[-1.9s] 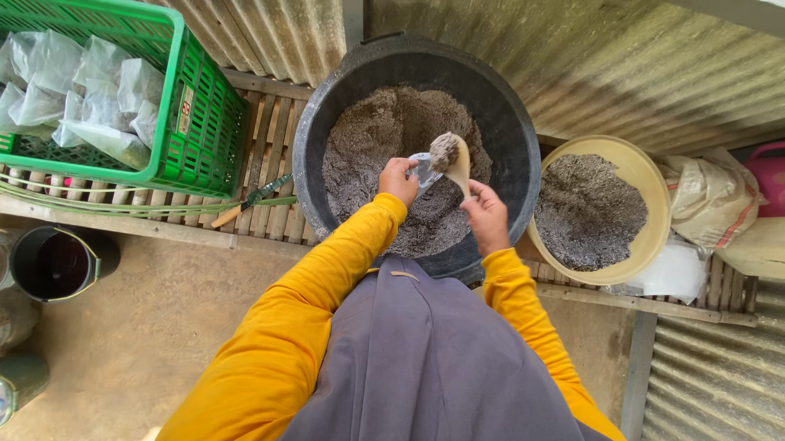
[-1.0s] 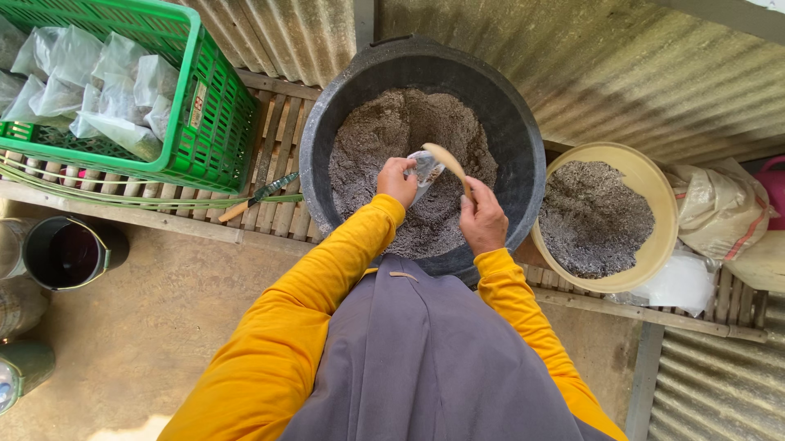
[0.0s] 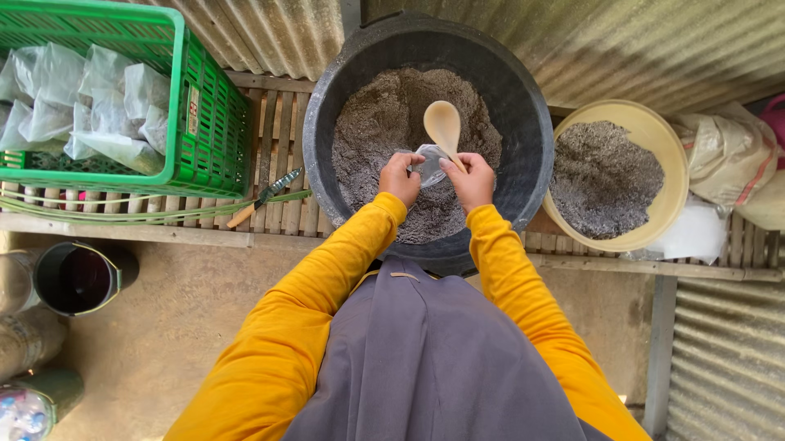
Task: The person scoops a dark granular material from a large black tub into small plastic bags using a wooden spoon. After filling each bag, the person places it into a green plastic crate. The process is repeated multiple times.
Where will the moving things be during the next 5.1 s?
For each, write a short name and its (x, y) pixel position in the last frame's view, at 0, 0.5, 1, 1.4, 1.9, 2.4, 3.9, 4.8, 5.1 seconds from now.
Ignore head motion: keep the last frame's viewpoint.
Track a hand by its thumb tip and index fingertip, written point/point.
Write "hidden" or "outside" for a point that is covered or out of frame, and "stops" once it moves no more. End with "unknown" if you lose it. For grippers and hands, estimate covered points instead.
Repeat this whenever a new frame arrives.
wooden spoon: (445, 132) (473, 174) (457, 203) (457, 189) (462, 157) (476, 137) (445, 157) (463, 221) (457, 219)
small clear plastic bag: (429, 165) (425, 162) (427, 152) (421, 150) (429, 154) (428, 148) (415, 153) stops
left hand: (413, 173)/(420, 158) (408, 166)/(412, 151) (410, 157)/(413, 142) (409, 158)/(408, 142) (423, 161)/(421, 141) (419, 158)/(414, 136) (412, 162)/(407, 140) (401, 164)/(397, 143) (401, 164)/(397, 143)
right hand: (445, 162)/(454, 156) (486, 187)/(488, 185) (465, 214)/(465, 210) (474, 203)/(471, 199) (481, 183)/(481, 166) (481, 178)/(491, 158) (452, 188)/(458, 168) (473, 224)/(480, 221) (469, 222)/(470, 219)

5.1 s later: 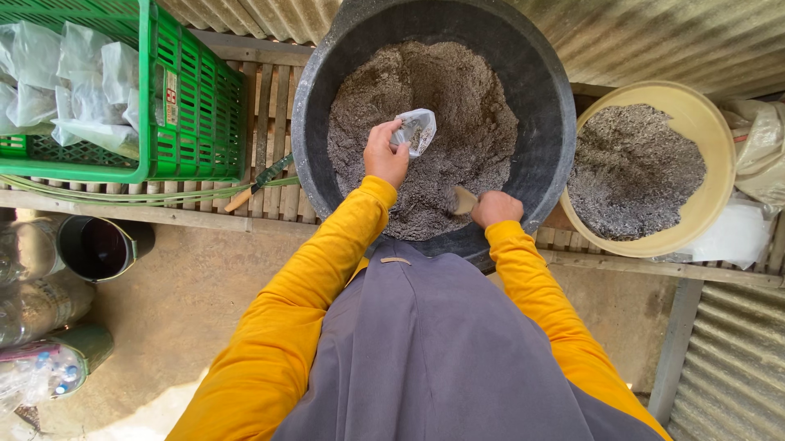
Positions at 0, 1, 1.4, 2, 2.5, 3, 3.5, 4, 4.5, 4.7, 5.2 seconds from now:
wooden spoon: (465, 201) (466, 143) (430, 133) (460, 131) (436, 157) (470, 153) (457, 143) (455, 137) (476, 153) (483, 163) (455, 183)
small clear plastic bag: (416, 131) (418, 130) (417, 125) (405, 131) (396, 133) (417, 135) (434, 132) (435, 134) (409, 137) (395, 139) (414, 134)
left hand: (405, 144)/(400, 121) (409, 143)/(405, 118) (408, 141)/(403, 118) (394, 143)/(390, 124) (385, 146)/(381, 127) (401, 141)/(404, 123) (428, 143)/(429, 121) (430, 142)/(429, 119) (399, 143)/(400, 122) (379, 141)/(380, 121) (396, 142)/(403, 123)
right hand: (477, 204)/(479, 201) (495, 160)/(490, 148) (448, 165)/(450, 143) (472, 152)/(477, 137) (444, 171)/(446, 163) (483, 181)/(478, 169) (461, 176)/(470, 159) (451, 184)/(467, 159) (481, 182)/(490, 165) (486, 189)/(493, 176) (465, 200)/(463, 191)

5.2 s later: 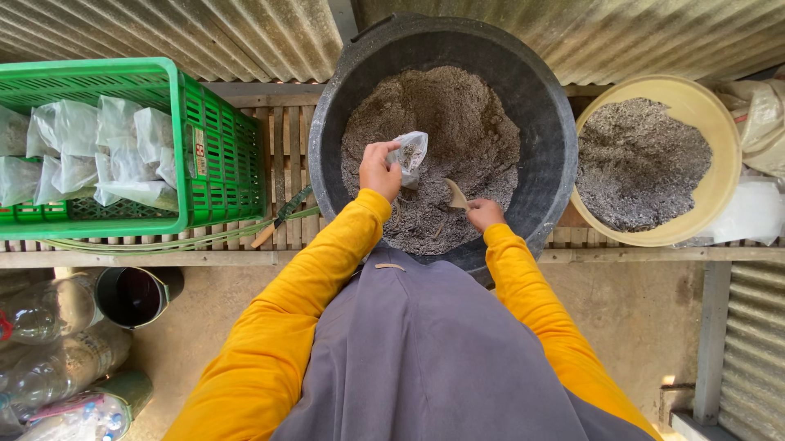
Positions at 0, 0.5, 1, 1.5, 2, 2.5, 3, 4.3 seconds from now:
wooden spoon: (457, 197) (460, 204) (488, 173) (453, 169) (468, 163) (445, 173) (449, 174) (448, 198)
small clear plastic bag: (410, 154) (415, 154) (439, 159) (434, 158) (423, 156) (418, 153) (429, 154) (423, 162)
left hand: (394, 164)/(398, 146) (399, 164)/(403, 143) (426, 168)/(429, 151) (430, 173)/(426, 146) (416, 168)/(409, 142) (415, 170)/(410, 144) (417, 170)/(418, 149) (408, 167)/(414, 145)
right hand: (469, 212)/(466, 204) (470, 222)/(465, 211) (505, 208)/(500, 191) (455, 205)/(462, 186) (462, 206)/(476, 180) (452, 211)/(456, 188) (474, 207)/(467, 184) (467, 211)/(464, 201)

